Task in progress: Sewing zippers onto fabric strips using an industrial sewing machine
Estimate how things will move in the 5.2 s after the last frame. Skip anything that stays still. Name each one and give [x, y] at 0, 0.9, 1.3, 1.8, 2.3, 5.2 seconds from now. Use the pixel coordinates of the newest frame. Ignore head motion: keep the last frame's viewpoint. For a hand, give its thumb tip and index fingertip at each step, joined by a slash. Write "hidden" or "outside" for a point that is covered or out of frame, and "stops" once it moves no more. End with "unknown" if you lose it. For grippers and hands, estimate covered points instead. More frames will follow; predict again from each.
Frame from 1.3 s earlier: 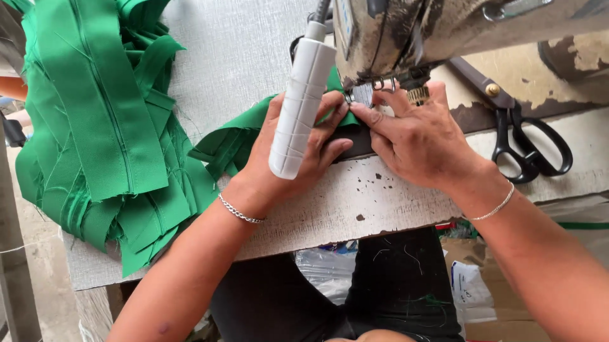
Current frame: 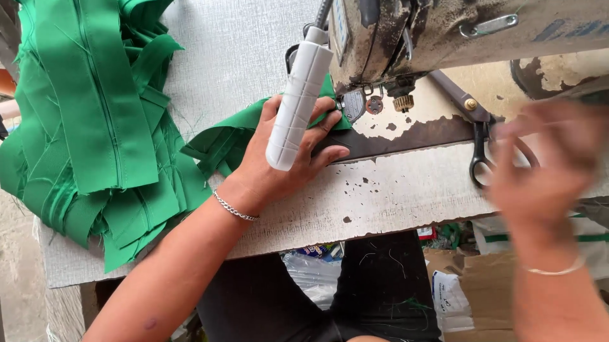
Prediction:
left hand: [345, 154]/[335, 115] [342, 150]/[336, 115] [338, 148]/[324, 123] [344, 117]/[332, 115] [341, 122]/[335, 127] [340, 152]/[327, 125]

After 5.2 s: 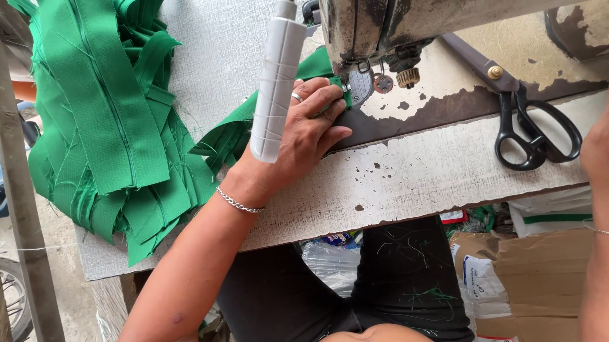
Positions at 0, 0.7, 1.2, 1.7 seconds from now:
green fabric zipper strip: [243, 125] [241, 116] [239, 101] [277, 133]
black-handled scissors: [506, 87] [506, 87] [503, 88] [475, 182]
left hand: [352, 134]/[337, 105] [340, 129]/[335, 99] [315, 106]/[307, 63] [351, 214]/[312, 153]

